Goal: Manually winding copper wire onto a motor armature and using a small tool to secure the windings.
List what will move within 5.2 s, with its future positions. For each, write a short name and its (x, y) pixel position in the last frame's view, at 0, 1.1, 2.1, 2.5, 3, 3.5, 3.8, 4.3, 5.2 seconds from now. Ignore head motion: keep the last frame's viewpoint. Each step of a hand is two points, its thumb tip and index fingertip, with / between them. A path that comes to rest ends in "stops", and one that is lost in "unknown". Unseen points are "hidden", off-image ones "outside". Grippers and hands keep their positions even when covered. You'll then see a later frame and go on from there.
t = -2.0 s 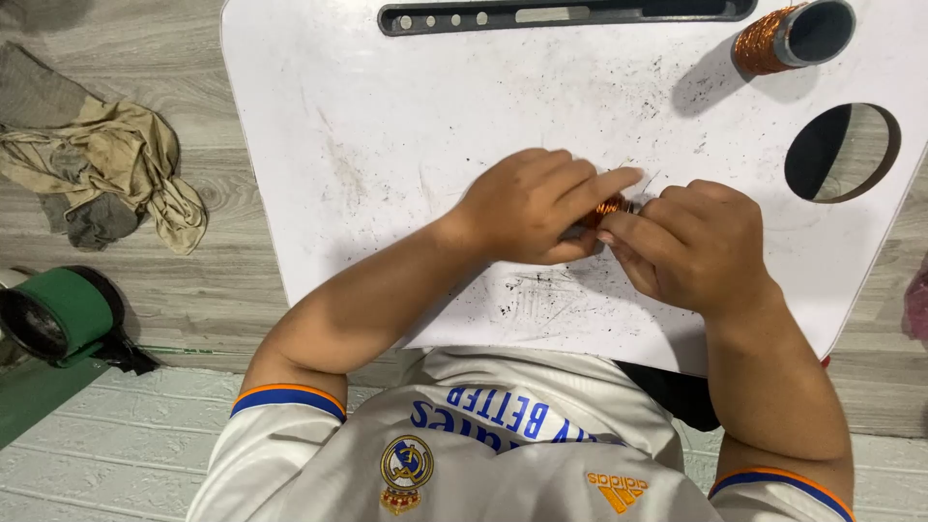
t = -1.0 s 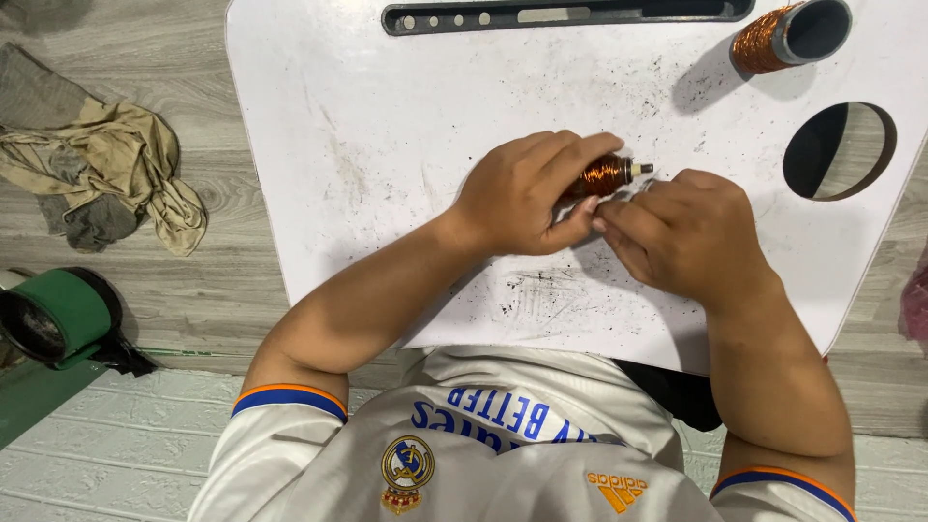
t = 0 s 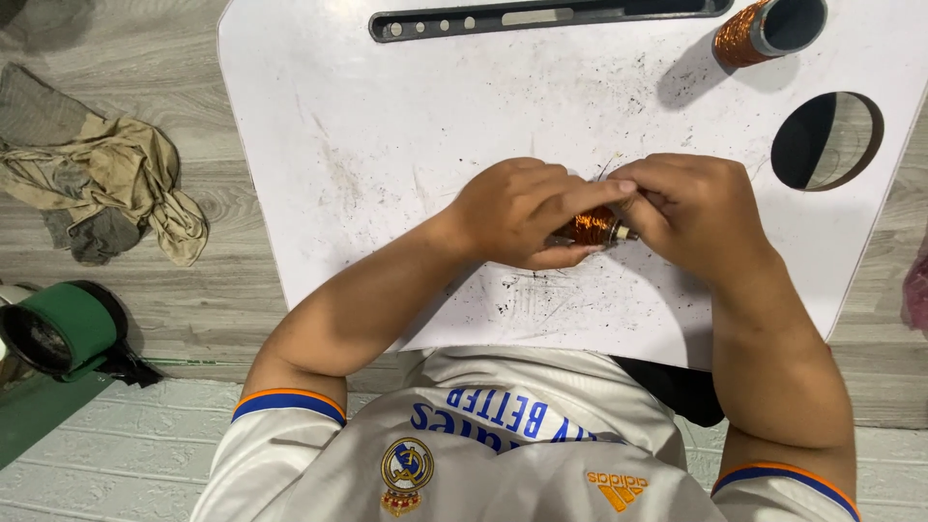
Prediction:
copper-wound motor armature: (583, 226) (585, 227) (586, 207) (587, 226) (571, 179) (579, 179) (593, 209) (585, 227) (587, 200)
left hand: (598, 236)/(620, 184) (588, 239)/(625, 178) (593, 233)/(623, 164) (596, 226)/(620, 184) (595, 198)/(595, 139) (580, 198)/(600, 138) (613, 234)/(626, 162) (600, 232)/(616, 192) (597, 223)/(617, 154)
right hand: (636, 196)/(615, 184) (609, 201)/(620, 207) (605, 219)/(608, 214) (620, 199)/(621, 189) (628, 189)/(633, 200) (607, 203)/(613, 216) (602, 214)/(607, 224) (626, 183)/(612, 174) (597, 206)/(609, 216)

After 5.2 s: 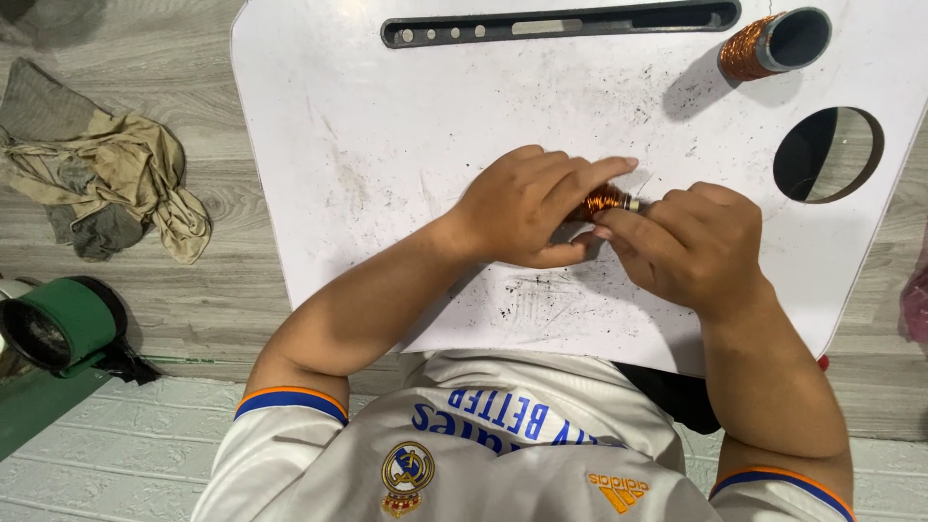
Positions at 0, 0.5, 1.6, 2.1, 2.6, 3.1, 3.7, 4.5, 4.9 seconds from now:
copper-wound motor armature: (593, 204) (586, 233) (590, 216) (580, 226) (585, 196) (585, 240) (574, 220) (584, 207) (582, 217)
left hand: (602, 227)/(623, 161) (597, 242)/(621, 195) (602, 237)/(631, 168) (591, 240)/(620, 190) (607, 217)/(609, 164) (603, 247)/(628, 198) (594, 227)/(605, 190) (604, 230)/(616, 170) (607, 227)/(610, 188)
right hand: (603, 211)/(614, 221) (634, 191)/(619, 182) (599, 226)/(602, 227) (617, 174)/(616, 182) (612, 218)/(622, 224) (609, 229)/(614, 230) (624, 190)/(615, 184) (599, 229)/(606, 224) (610, 209)/(620, 210)

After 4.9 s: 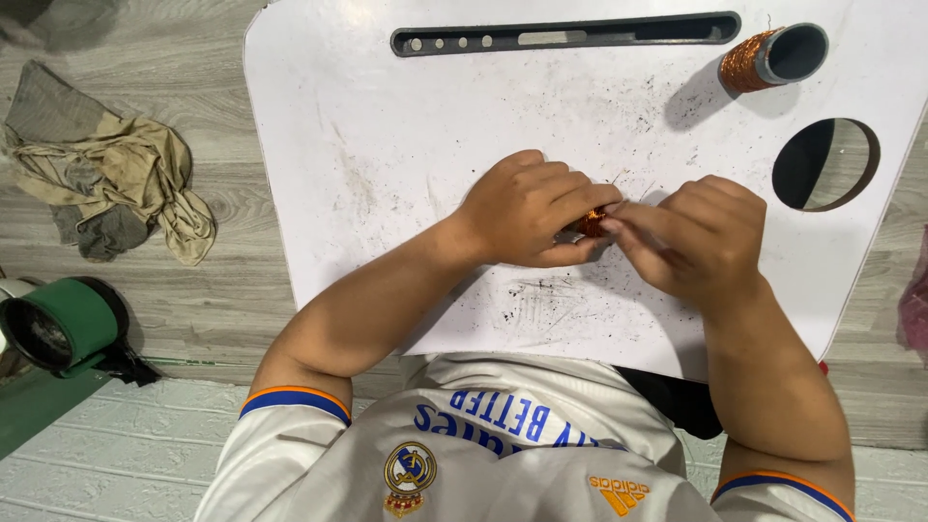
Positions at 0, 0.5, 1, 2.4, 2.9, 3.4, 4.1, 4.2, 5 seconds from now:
copper-wound motor armature: (586, 222) (579, 204) (549, 177) (551, 217) (562, 229) (564, 226) (564, 223) (567, 224) (565, 235)
left hand: (610, 232)/(614, 194) (605, 225)/(614, 172) (580, 198)/(595, 150) (553, 221)/(623, 176) (568, 246)/(611, 214) (580, 243)/(595, 229) (579, 235)/(586, 228) (584, 241)/(590, 229) (582, 258)/(579, 239)
right hand: (613, 215)/(623, 216) (646, 204)/(658, 194) (661, 235)/(672, 232) (637, 249)/(660, 248) (680, 280)/(678, 273) (734, 321)/(725, 318) (730, 300)/(715, 320) (710, 301)/(707, 305) (700, 314)/(698, 316)

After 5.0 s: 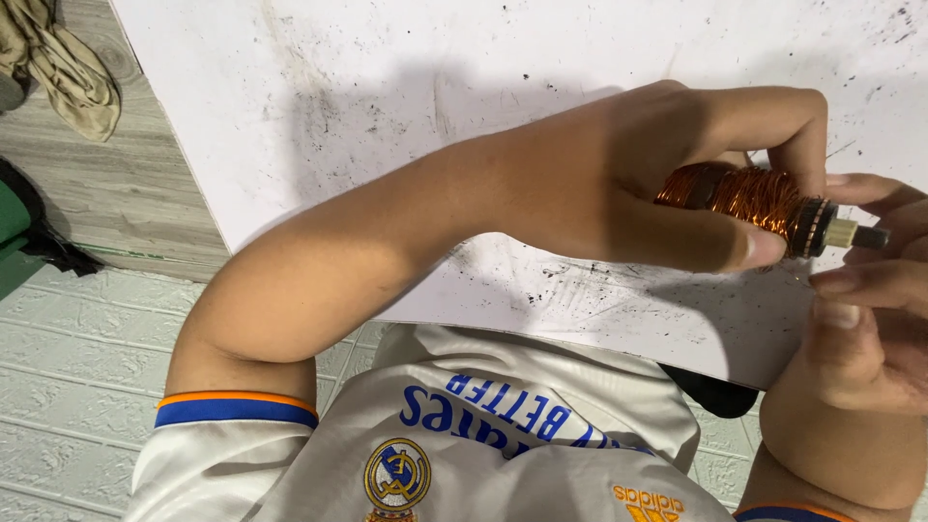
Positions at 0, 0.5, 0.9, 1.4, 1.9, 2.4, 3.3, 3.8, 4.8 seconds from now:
copper-wound motor armature: (726, 202) (726, 204) (727, 201) (711, 217) (710, 218) (709, 206) (710, 215) (712, 213) (710, 205)
left hand: (763, 256)/(759, 213) (762, 261)/(772, 215) (755, 254)/(769, 213) (731, 275)/(756, 234) (726, 268)/(755, 232) (737, 267)/(802, 204) (733, 277)/(823, 197) (724, 266)/(823, 194) (736, 249)/(741, 247)
right hand: (834, 293)/(830, 296) (822, 296)/(813, 300) (790, 277)/(798, 282) (809, 297)/(820, 311) (773, 291)/(782, 304) (757, 304)/(775, 288) (764, 281)/(779, 295) (781, 294)/(773, 287) (724, 274)/(790, 286)

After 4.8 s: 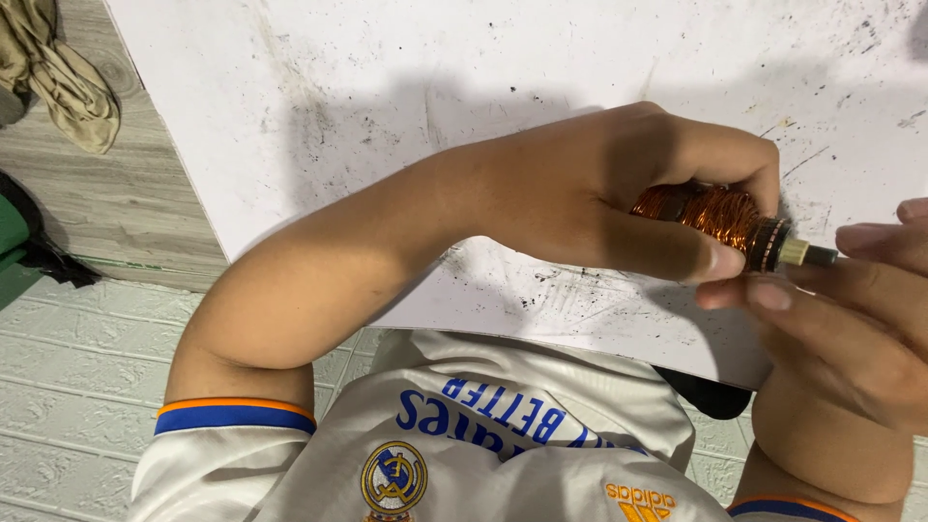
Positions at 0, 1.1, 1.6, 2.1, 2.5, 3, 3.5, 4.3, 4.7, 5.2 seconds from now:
copper-wound motor armature: (696, 219) (696, 211) (694, 205) (700, 203) (710, 189) (701, 181) (698, 168) (697, 170) (692, 181) (662, 177)
left hand: (720, 261)/(725, 258) (734, 245)/(762, 242) (727, 245)/(788, 216) (733, 249)/(811, 178) (747, 214)/(815, 164) (741, 205)/(735, 212) (738, 183)/(741, 197) (740, 192)/(735, 192) (748, 204)/(727, 198) (720, 170)/(753, 166)
right hand: (714, 280)/(778, 292) (722, 259)/(758, 284) (750, 313)/(815, 266) (732, 247)/(762, 282) (755, 224)/(765, 249) (774, 213)/(768, 239) (771, 204)/(764, 223) (716, 205)/(757, 222) (622, 322)/(654, 307) (564, 362)/(583, 348)

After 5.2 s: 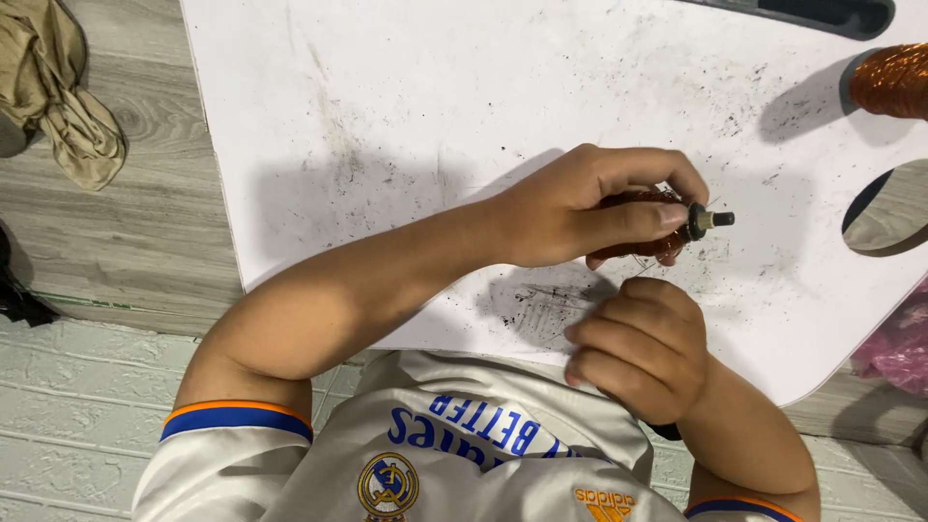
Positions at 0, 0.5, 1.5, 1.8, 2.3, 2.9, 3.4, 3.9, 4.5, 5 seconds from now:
copper-wound motor armature: (639, 223) (644, 270) (642, 231) (631, 220) (626, 206) (609, 226) (617, 239) (601, 252) (615, 259) (584, 269)
left hand: (679, 220)/(697, 220) (662, 288)/(671, 274) (667, 239)/(751, 123) (656, 214)/(693, 187) (668, 197)/(677, 182) (646, 193)/(777, 142) (648, 215)/(741, 189) (636, 215)/(674, 241) (644, 249)/(691, 244) (621, 233)/(719, 241)
right hand: (559, 367)/(574, 355) (650, 344)/(687, 347) (686, 205)/(689, 200) (695, 190)/(695, 190) (716, 235)/(703, 238) (676, 226)/(693, 208) (676, 276)/(674, 282) (655, 271)/(671, 271) (668, 287)/(690, 299) (659, 281)/(684, 272)

